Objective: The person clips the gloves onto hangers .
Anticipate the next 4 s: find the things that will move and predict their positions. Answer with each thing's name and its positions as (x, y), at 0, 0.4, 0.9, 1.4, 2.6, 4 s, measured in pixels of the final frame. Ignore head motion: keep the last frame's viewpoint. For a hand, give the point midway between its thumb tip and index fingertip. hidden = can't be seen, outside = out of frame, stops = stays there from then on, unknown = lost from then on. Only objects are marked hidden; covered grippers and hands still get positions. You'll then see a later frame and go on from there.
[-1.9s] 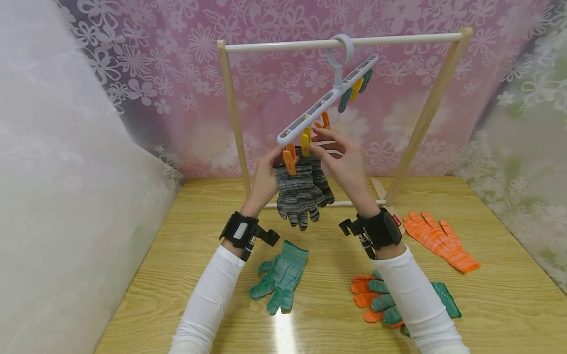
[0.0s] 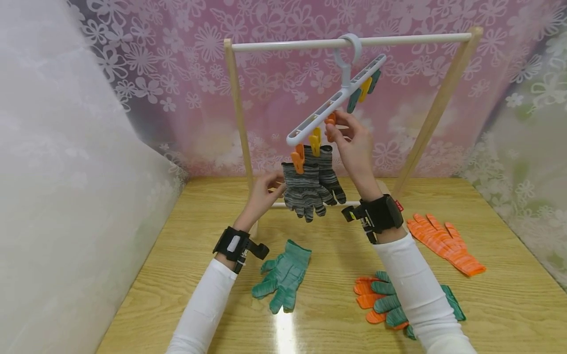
green knit glove: (286, 275) (286, 275) (285, 276) (290, 266) (292, 242) (286, 193)
left hand: (293, 180) (292, 204) (298, 247) (299, 240) (296, 212) (308, 161)

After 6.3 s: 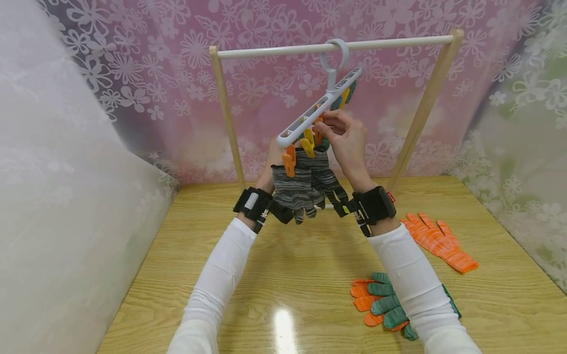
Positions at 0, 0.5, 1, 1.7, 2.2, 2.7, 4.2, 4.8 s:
green knit glove: (322, 145) hidden hidden (318, 160) (315, 165) (313, 150) stops
right hand: (321, 119) (323, 121) (322, 127) (321, 142) (321, 153) (323, 166) (379, 190) (391, 205)

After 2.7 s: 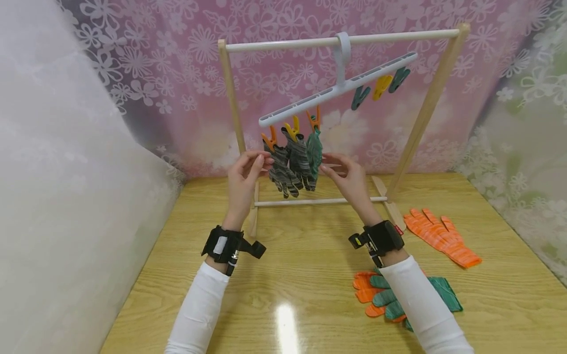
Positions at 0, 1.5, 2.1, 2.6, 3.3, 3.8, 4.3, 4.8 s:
green knit glove: (397, 298) (397, 298) (397, 298) (397, 298) (413, 294) (404, 281) (386, 263) (359, 253)
orange knit glove: (369, 293) (369, 293) (369, 293) (369, 293) (369, 293) (375, 293) (378, 284) (363, 276)
left hand: (271, 156) (368, 102) (376, 102) (388, 108) (386, 111) (375, 113) (369, 116) (359, 118)
right hand: (328, 161) (384, 185) (395, 200) (405, 236) (407, 278) (393, 274) (376, 261) (355, 253)

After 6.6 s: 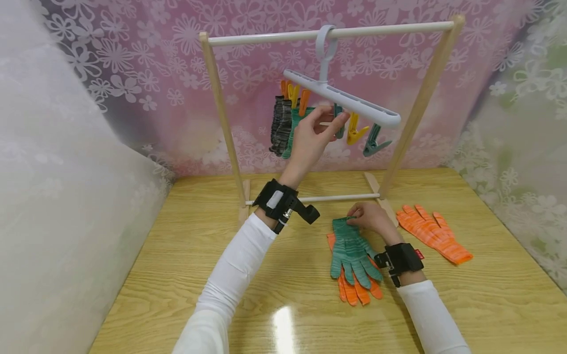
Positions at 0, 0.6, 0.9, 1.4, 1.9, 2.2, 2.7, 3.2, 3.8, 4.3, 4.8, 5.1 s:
green knit glove: (352, 251) (352, 243) (350, 235) (344, 210) (341, 182) (339, 176) (334, 168) (331, 164) (333, 165) (334, 167) (332, 167) (341, 168)
right hand: (352, 221) (349, 209) (350, 201) (352, 185) (352, 161) (351, 153) (353, 135) (347, 138) (349, 128) (348, 129) (349, 149) (346, 161)

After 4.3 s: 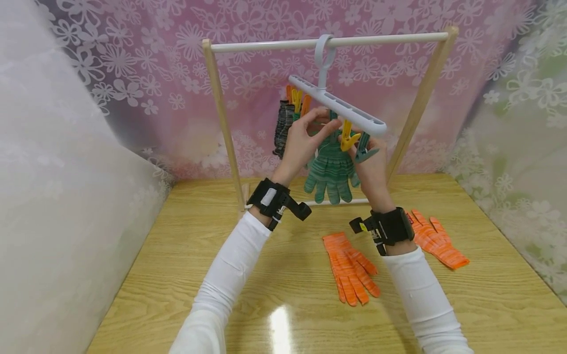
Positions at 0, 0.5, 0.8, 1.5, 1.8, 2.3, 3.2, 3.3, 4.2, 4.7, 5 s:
orange knit glove: (349, 267) (349, 267) (349, 267) (349, 267) (349, 267) (349, 267) (352, 265) (353, 263) (362, 254) (362, 256) (358, 253)
left hand: (337, 120) (338, 120) (337, 122) (325, 121) (349, 128) (361, 128) (353, 126) (353, 126) (350, 130) (348, 134) (349, 135)
right hand: (346, 133) (347, 153) (344, 165) (348, 188) (348, 191) (344, 205) (345, 250) (347, 249) (360, 226) (360, 232) (356, 225)

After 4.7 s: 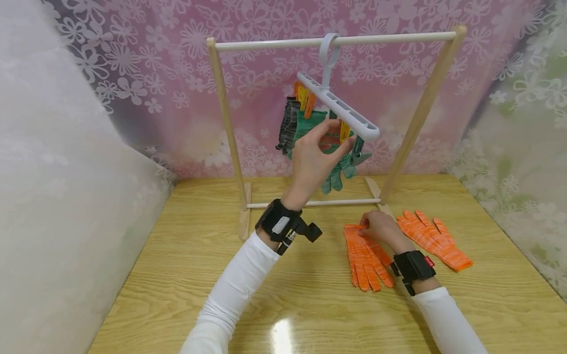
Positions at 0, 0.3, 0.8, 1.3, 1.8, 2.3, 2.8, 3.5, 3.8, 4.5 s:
orange knit glove: (366, 256) (361, 252) (354, 239) (351, 230) (346, 213) (341, 197) (340, 188) stops
right hand: (363, 231) (358, 224) (354, 209) (356, 200) (355, 187) (354, 171) (358, 160) (358, 152) (360, 151) (359, 157)

